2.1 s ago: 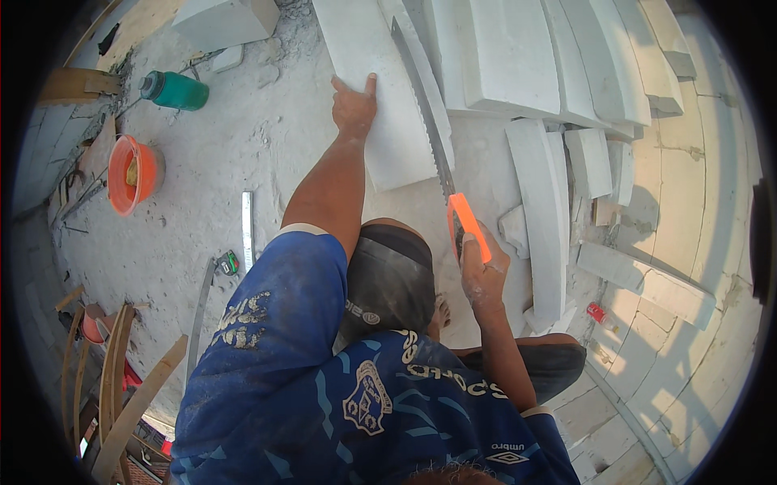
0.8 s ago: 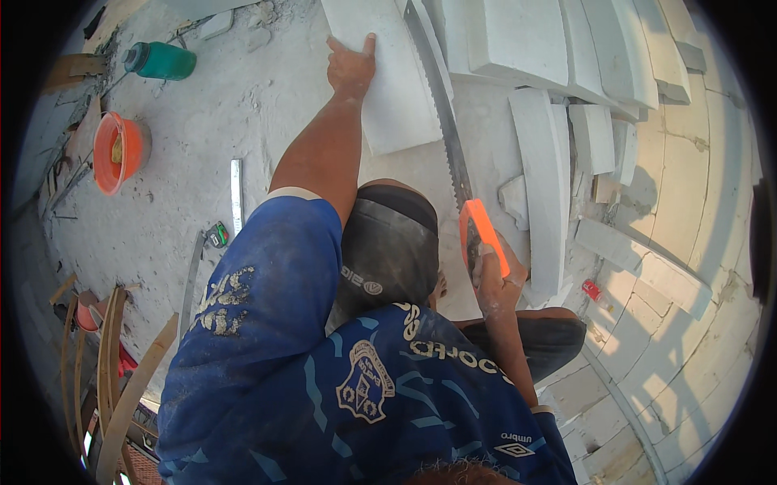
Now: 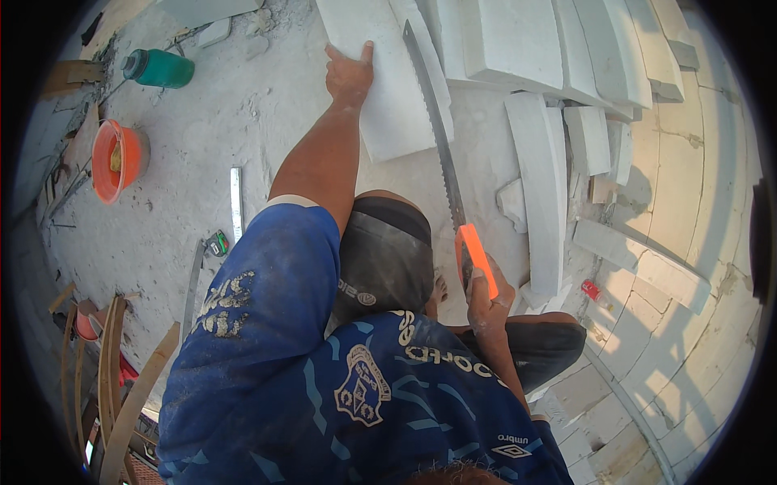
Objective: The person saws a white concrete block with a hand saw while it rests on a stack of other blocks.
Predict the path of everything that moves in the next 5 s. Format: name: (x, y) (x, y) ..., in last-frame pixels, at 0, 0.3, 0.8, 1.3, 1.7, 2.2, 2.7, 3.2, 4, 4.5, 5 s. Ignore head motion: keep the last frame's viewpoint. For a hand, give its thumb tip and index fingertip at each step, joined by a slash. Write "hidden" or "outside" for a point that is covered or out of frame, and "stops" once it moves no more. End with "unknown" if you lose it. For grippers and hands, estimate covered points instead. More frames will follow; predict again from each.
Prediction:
hand saw with orange handle: (447, 167) (448, 169) (436, 157) (438, 147) (445, 114) (419, 32) (404, 22) (406, 19) (404, 19) (406, 23) (406, 33)
left hand: (374, 45)/(327, 46) (373, 44)/(324, 46) (351, 49)/(308, 44) (358, 46)/(311, 49) (371, 42)/(324, 46) (363, 45)/(323, 46) (365, 44)/(324, 48) stops
right hand: (478, 271)/(477, 251) (474, 266)/(473, 248) (461, 233)/(465, 223) (455, 215)/(458, 204) (461, 186)/(466, 174) (437, 71)/(439, 69) (427, 54)/(427, 58) (426, 55)/(428, 56) (425, 54)/(422, 62) (427, 54)/(432, 56) (429, 49)/(428, 54)

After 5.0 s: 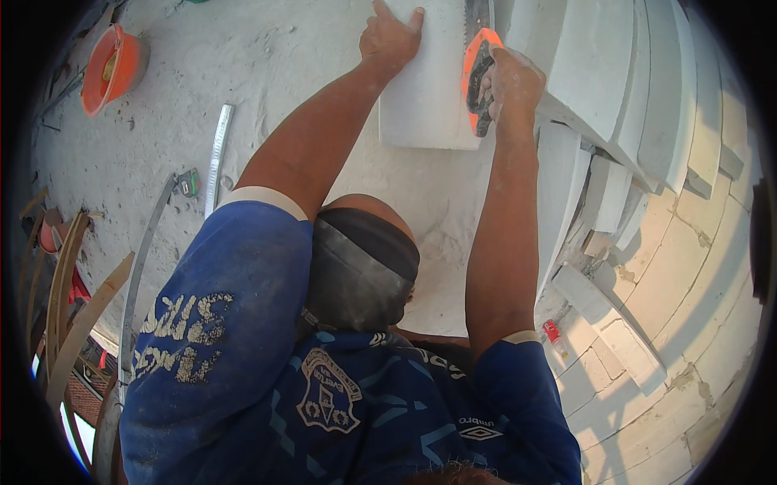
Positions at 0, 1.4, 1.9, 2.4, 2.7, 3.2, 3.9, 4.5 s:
hand saw with orange handle: (476, 17) (476, 27) (475, 52) (471, 68) (474, 83) (471, 103) (466, 117) (469, 104)
right hand: (495, 44)/(490, 48) (482, 74)/(478, 75) (482, 99)/(480, 94) (480, 121)/(477, 119) (477, 144)/(477, 138) (473, 171)/(470, 161) (462, 204)/(466, 191) (465, 203)/(473, 190)

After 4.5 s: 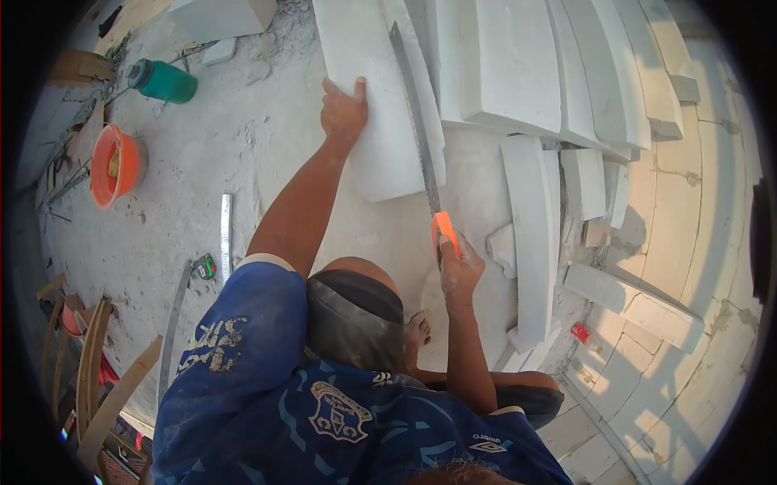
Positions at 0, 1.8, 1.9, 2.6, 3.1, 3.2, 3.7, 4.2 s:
hand saw with orange handle: (424, 148) (398, 59) (398, 58) (402, 52) (398, 52) (399, 52) (397, 56) (401, 60)
right hand: (445, 235)/(450, 222) (417, 96)/(422, 94) (417, 95)/(422, 94) (419, 89)/(421, 89) (419, 87)/(420, 88) (418, 86)/(417, 89) (418, 85)/(418, 100) (420, 95)/(419, 101)

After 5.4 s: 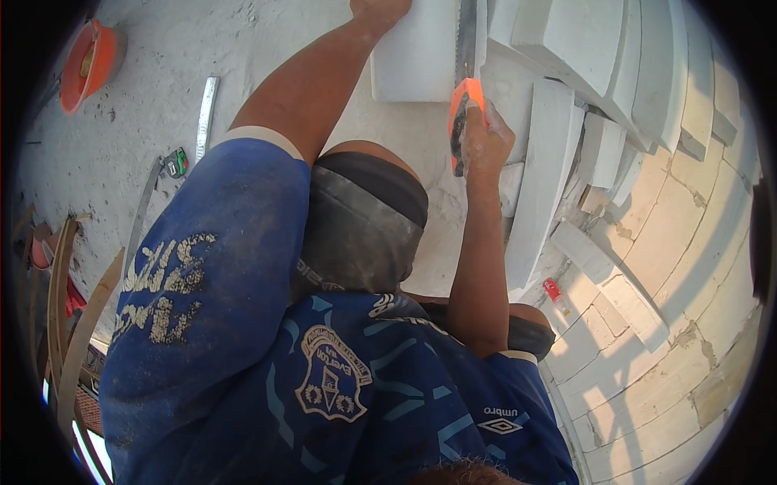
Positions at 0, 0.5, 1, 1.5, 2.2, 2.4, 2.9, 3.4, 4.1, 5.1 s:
hand saw with orange handle: (466, 39) (460, 76) (460, 152) (496, 33) outside outside outside outside outside outside
right hand: (473, 101)/(474, 95) (461, 156)/(464, 143) (465, 274)/(467, 262) (489, 112)/(492, 97) outside (473, 2)/outside (473, 17)/(487, 7) (473, 4)/outside (483, 4)/(471, 14) (467, 6)/(468, 3)

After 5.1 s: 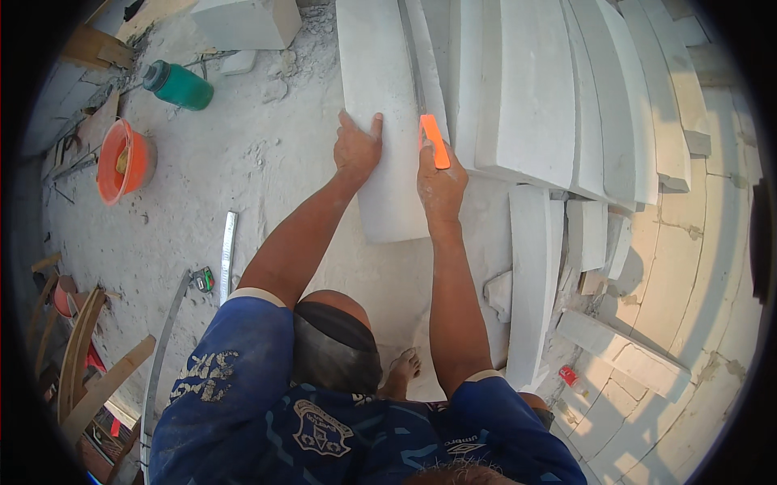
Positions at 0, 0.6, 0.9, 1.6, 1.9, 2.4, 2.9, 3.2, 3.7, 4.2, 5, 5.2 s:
hand saw with orange handle: (419, 92) (421, 124) (422, 114) (426, 154) (428, 174) (432, 200) (434, 206) (430, 192) (432, 185) (429, 127) (428, 87) (416, 115)
right hand: (427, 149)/(430, 142) (428, 192)/(434, 180) (432, 171)/(433, 164) (440, 211)/(440, 201) (435, 238)/(439, 226) (436, 269)/(443, 253) (436, 281)/(444, 265) (434, 275)/(441, 258) (438, 267)/(444, 249) (438, 192)/(442, 180) (437, 132)/(435, 132) (424, 172)/(428, 166)

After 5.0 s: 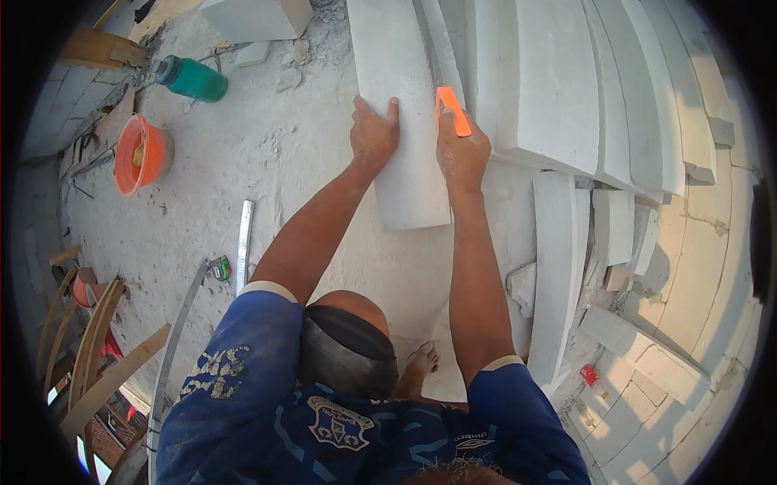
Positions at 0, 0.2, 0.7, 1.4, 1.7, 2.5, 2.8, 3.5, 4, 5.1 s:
hand saw with orange handle: (436, 69) (425, 98) (432, 126) (445, 145) (446, 183) (427, 108) (431, 72) (433, 129) (435, 129) (438, 61)
left hand: (396, 102)/(356, 99) (386, 105)/(347, 103) (388, 102)/(348, 102) (396, 104)/(357, 107) (384, 107)/(341, 103) (385, 104)/(345, 100) (397, 102)/(358, 101) (388, 103)/(348, 103) (389, 103)/(348, 102) (403, 103)/(363, 100)
right hand: (447, 115)/(446, 115) (437, 156)/(441, 150) (440, 185)/(443, 173) (457, 216)/(463, 201) (451, 256)/(458, 240) (440, 177)/(442, 167) (444, 116)/(447, 109) (443, 190)/(450, 174) (443, 198)/(451, 179) (450, 109)/(449, 116)

